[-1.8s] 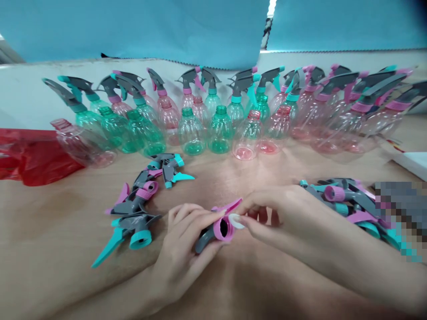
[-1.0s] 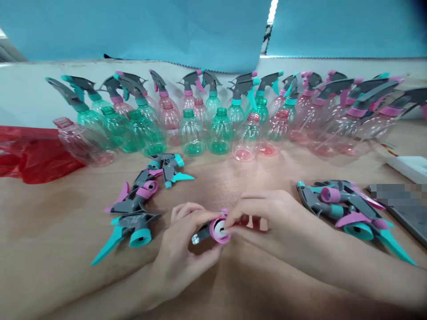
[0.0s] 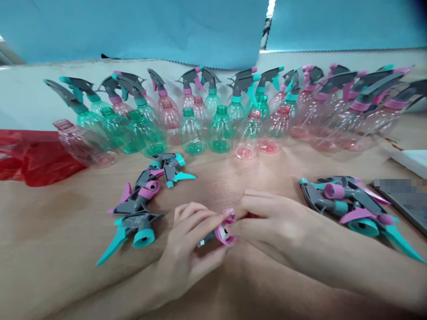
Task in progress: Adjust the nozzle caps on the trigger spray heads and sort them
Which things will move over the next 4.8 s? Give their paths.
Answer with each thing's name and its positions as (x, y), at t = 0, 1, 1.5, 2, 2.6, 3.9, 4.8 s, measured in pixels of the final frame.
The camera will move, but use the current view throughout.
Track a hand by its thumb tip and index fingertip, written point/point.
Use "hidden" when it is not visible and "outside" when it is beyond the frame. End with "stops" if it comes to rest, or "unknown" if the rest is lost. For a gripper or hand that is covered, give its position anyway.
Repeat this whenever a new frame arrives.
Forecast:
pink and grey spray head: (220, 232) (218, 231) (270, 250) (373, 164) (349, 190) (345, 174) (333, 176)
teal and grey spray head: (135, 227) (135, 227) (135, 227) (135, 227) (135, 227) (135, 227) (129, 234)
left hand: (226, 236)/(234, 217) (227, 238)/(230, 214) (277, 259)/(278, 230) (300, 221)/(304, 190) (267, 212)/(270, 196) (280, 225)/(282, 211) (134, 235)/(154, 227)
right hand: (243, 228)/(234, 241) (234, 238)/(230, 243) (283, 273)/(274, 256) (412, 180)/(402, 167) (354, 205)/(346, 199) (320, 213)/(330, 172) (198, 248)/(190, 237)

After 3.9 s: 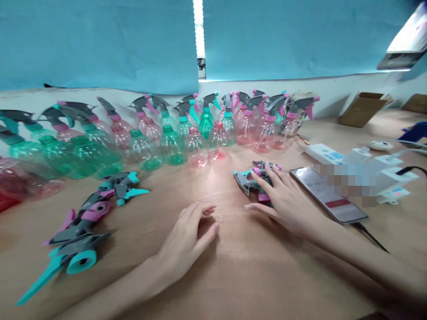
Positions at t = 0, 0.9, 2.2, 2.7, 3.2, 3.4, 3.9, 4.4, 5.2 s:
teal and grey spray head: (72, 251) (62, 267) (166, 252) (165, 248) (167, 243) stops
white ring gasket: hidden hidden (182, 243) (181, 240) (180, 237) (179, 238) (175, 235) (171, 232) (168, 217)
left hand: (214, 224)/(216, 211) (70, 269)/(96, 255) (183, 267)/(187, 247) (181, 268)/(189, 243) (183, 256)/(188, 242) (182, 256)/(191, 237) (183, 251)/(186, 241) (182, 251)/(184, 239) (181, 248)/(179, 241)
right hand: (249, 207)/(253, 173) (137, 263)/(131, 254) (186, 233)/(188, 250) (178, 240)/(179, 261) (181, 234)/(178, 260) (188, 236)/(185, 255) (186, 232)/(182, 243) (179, 233)/(181, 248) (182, 217)/(186, 235)

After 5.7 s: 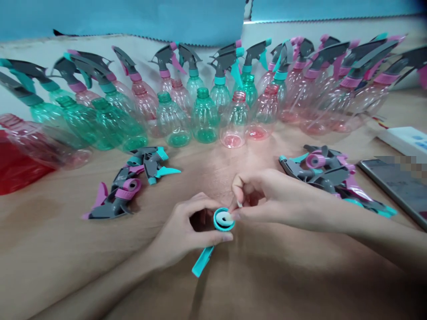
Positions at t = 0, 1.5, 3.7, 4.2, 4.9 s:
teal and grey spray head: (215, 228) (215, 234) (328, 172) (306, 171) (292, 181)
white ring gasket: (224, 219) (226, 229) hidden hidden hidden
left hand: (232, 238)/(228, 218) (236, 247)/(230, 227) (328, 157)/(331, 149) (310, 176)/(315, 166) (159, 165)/(155, 156)
right hand: (235, 220)/(241, 211) (233, 225)/(232, 239) (403, 124)/(350, 119) (306, 149)/(289, 139) (249, 191)/(244, 187)

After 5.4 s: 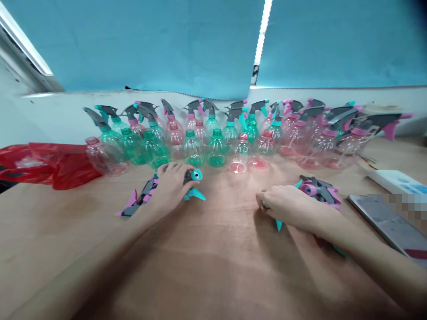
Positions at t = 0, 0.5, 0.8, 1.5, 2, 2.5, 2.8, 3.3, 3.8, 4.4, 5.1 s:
teal and grey spray head: (191, 182) (235, 222) (229, 223) (227, 228) (223, 222) (217, 214) (216, 215) (223, 223) (226, 222) (227, 221) (227, 217)
white ring gasket: hidden (235, 218) (228, 220) hidden hidden (219, 214) (218, 215) (227, 222) (233, 225) (234, 227) (232, 224)
left hand: (196, 180)/(195, 174) (235, 224)/(236, 210) (231, 223)/(230, 211) (223, 230)/(231, 219) (224, 223)/(227, 217) (218, 217)/(217, 208) (219, 217)/(217, 207) (233, 238)/(229, 214) (234, 235)/(236, 218) (231, 228)/(235, 217) (227, 221)/(233, 209)
right hand: (272, 205)/(267, 210) (250, 218)/(252, 223) (249, 232)/(252, 243) (237, 270)/(227, 241) (235, 278)/(228, 242) (228, 233)/(215, 216) (232, 229)/(221, 218) (239, 219)/(241, 226) (239, 224)/(241, 235) (247, 236)/(241, 229) (241, 223)/(238, 233)

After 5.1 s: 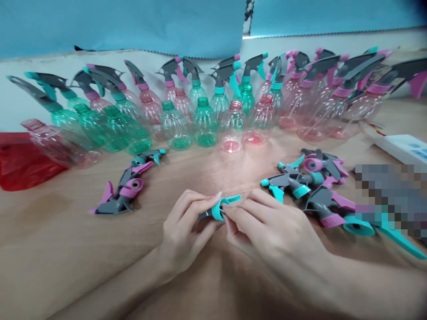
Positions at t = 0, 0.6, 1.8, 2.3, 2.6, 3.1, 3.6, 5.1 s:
teal and grey spray head: (218, 211) (218, 215) (215, 214) (216, 213) (217, 212) (234, 202) (285, 156) (298, 174)
left hand: (217, 213)/(224, 200) (225, 224)/(221, 204) (225, 226)/(222, 206) (226, 226)/(223, 206) (230, 227)/(228, 208) (250, 214)/(258, 200) (304, 162)/(302, 148) (142, 162)/(137, 156)
right hand: (234, 217)/(231, 228) (235, 218)/(232, 228) (230, 220)/(231, 223) (232, 221)/(231, 223) (234, 224)/(228, 221) (261, 204)/(267, 216) (354, 130)/(333, 133) (234, 229)/(231, 189)

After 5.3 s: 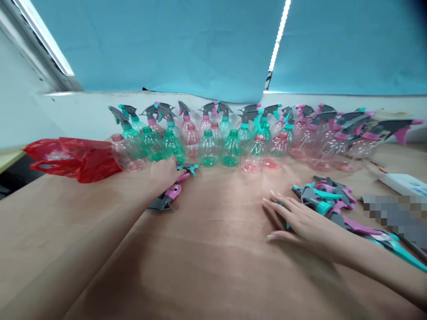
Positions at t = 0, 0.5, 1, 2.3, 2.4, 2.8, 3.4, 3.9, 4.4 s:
teal and grey spray head: (184, 169) (235, 195) (269, 224) (261, 218) (262, 217) (269, 222) (273, 223) (270, 221) (268, 218)
left hand: (188, 170)/(179, 165) (238, 202)/(243, 191) (289, 248)/(276, 219) (267, 228)/(257, 217) (268, 229)/(258, 218) (271, 231)/(267, 215) (271, 229)/(277, 215) (270, 229)/(274, 214) (268, 227)/(271, 213)
right hand: (271, 238)/(265, 204) (266, 210)/(261, 198) (288, 243)/(261, 213) (285, 212)/(279, 205) (287, 202)/(282, 201) (284, 219)/(285, 227) (287, 224)/(290, 239) (288, 211)/(294, 232) (281, 229)/(291, 231)

